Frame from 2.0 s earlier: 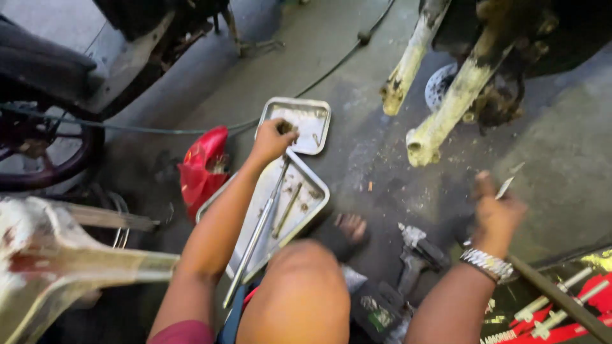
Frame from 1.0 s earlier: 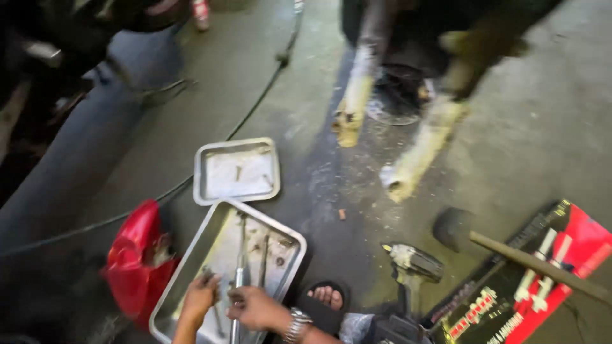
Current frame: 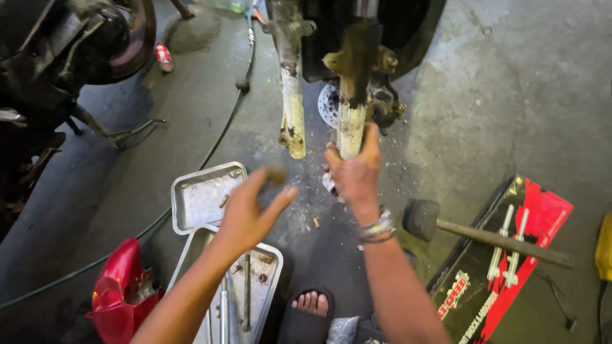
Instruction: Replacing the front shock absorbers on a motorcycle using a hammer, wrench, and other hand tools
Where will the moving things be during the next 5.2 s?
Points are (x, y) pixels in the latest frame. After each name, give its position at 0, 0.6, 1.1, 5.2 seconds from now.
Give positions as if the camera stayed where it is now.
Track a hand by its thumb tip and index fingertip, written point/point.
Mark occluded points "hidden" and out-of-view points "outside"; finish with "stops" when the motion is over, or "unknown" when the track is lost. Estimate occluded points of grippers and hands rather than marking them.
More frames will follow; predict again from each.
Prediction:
left hand: (298, 194)/(285, 176) (367, 139)/(356, 131) (365, 146)/(354, 132) unknown

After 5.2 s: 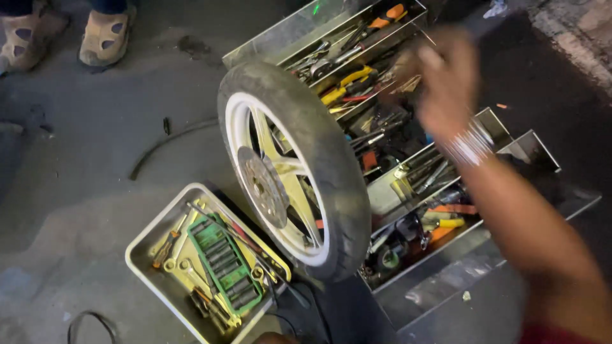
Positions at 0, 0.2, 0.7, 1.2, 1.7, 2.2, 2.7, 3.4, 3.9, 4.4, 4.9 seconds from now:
right hand: (414, 59)/(417, 59) (435, 330)/(422, 329) outside outside outside outside outside outside outside outside outside

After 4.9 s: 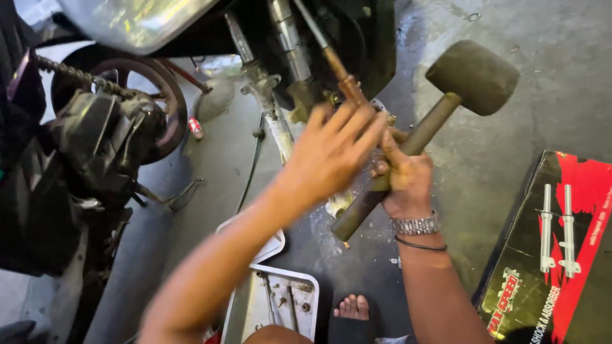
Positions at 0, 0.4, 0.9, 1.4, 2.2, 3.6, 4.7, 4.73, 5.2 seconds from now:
old corroded fork leg: (304, 100) (304, 100) (304, 100) (304, 100) (304, 100) (320, 124) (315, 248) (313, 248) (299, 193)
wooden-handled screwdriver: (337, 65) (327, 62) (322, 59) (318, 60) (316, 56) (338, 80) stops
rubber mallet: (435, 119) (417, 121) (393, 204) (375, 214) (374, 202) (420, 209) (465, 217) (463, 216) (447, 230)
left hand: (362, 143)/(382, 116) (359, 116)/(363, 110) (352, 112)/(354, 110) (352, 113)/(352, 110) (349, 110)/(348, 108) (340, 119)/(300, 109) (335, 242)/(321, 250) (333, 238)/(319, 248) (307, 184)/(298, 192)
right hand: (381, 131)/(382, 134) (384, 127)/(374, 133) (398, 204)/(382, 198) (383, 204)/(368, 203) (384, 196)/(370, 200) (423, 198)/(410, 202) (460, 205)/(454, 217) (458, 207)/(453, 217) (435, 240)/(441, 243)

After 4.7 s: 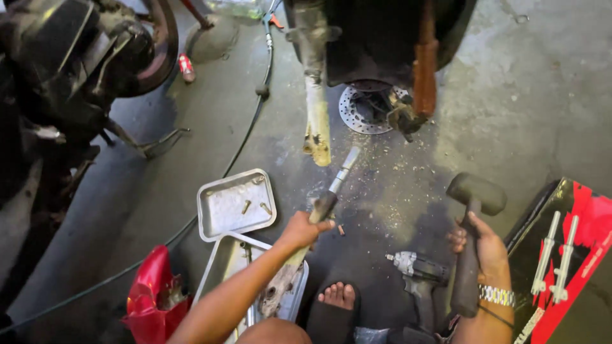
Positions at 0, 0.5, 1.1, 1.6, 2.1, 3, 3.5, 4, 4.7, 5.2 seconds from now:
old corroded fork leg: (309, 229) (296, 166) (301, 166) (301, 173) stops
rubber mallet: (471, 225) (452, 235) (476, 236) (451, 240) stops
red and black shock absorber box: (555, 266) (555, 266) (555, 266) (555, 266) (574, 287) (585, 292) outside outside outside outside
left hand: (334, 224)/(317, 231) (308, 159)/(296, 165) (304, 164)/(287, 160) (344, 235)/(336, 227) outside/(483, 343) outside/(478, 308) outside outside outside outside
right hand: (469, 215)/(460, 224) (437, 243)/(440, 247) (467, 245)/(477, 254) (488, 266)/(505, 272) outside outside outside outside outside outside

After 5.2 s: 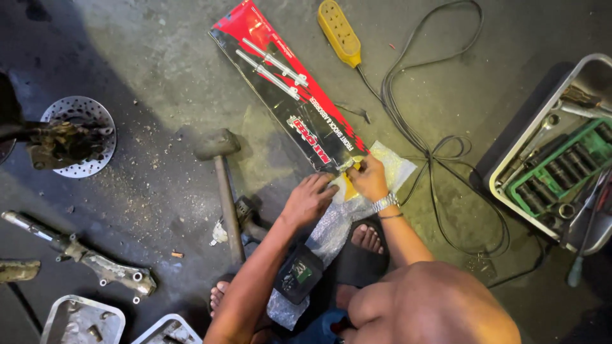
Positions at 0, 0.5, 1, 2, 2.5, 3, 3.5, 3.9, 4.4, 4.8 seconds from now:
new silver fork leg: (351, 166) (351, 166) (357, 177) (399, 214) (412, 200) (244, 186) (233, 195) (228, 200) (67, 274) (11, 254)
left hand: (331, 196)/(336, 190) (333, 194)/(337, 174) (329, 184)/(346, 164) (328, 190)/(343, 160) (406, 215)/(406, 184) (310, 191)/(284, 197) (301, 201)/(276, 214) (268, 238)/(260, 235) (101, 323)/(104, 301) outside
right hand: (352, 168)/(354, 159) (348, 169)/(353, 166) (359, 189)/(364, 174) (449, 287)/(459, 273) (499, 223)/(553, 225) (127, 172)/(114, 33) outside/(129, 216) unknown

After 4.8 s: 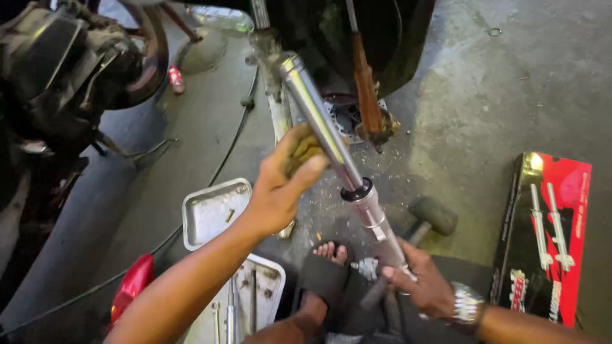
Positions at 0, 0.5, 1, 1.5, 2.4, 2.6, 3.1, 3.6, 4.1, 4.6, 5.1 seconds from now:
new silver fork leg: (360, 196) (334, 144) (329, 128) (327, 112) (324, 94) (323, 92) (324, 87) stops
left hand: (319, 160)/(326, 124) (322, 85)/(321, 56) (319, 66)/(317, 32) (319, 21)/(297, 19) outside outside outside outside outside stops
right hand: (386, 268)/(377, 244) (334, 218)/(325, 210) (325, 197)/(317, 190) (321, 189)/(322, 190) (321, 173)/(311, 165) (321, 170)/(310, 163) (321, 170)/(309, 162) (321, 167)/(308, 159) (324, 170)/(308, 157) (332, 172)/(311, 158) (325, 162)/(334, 136)

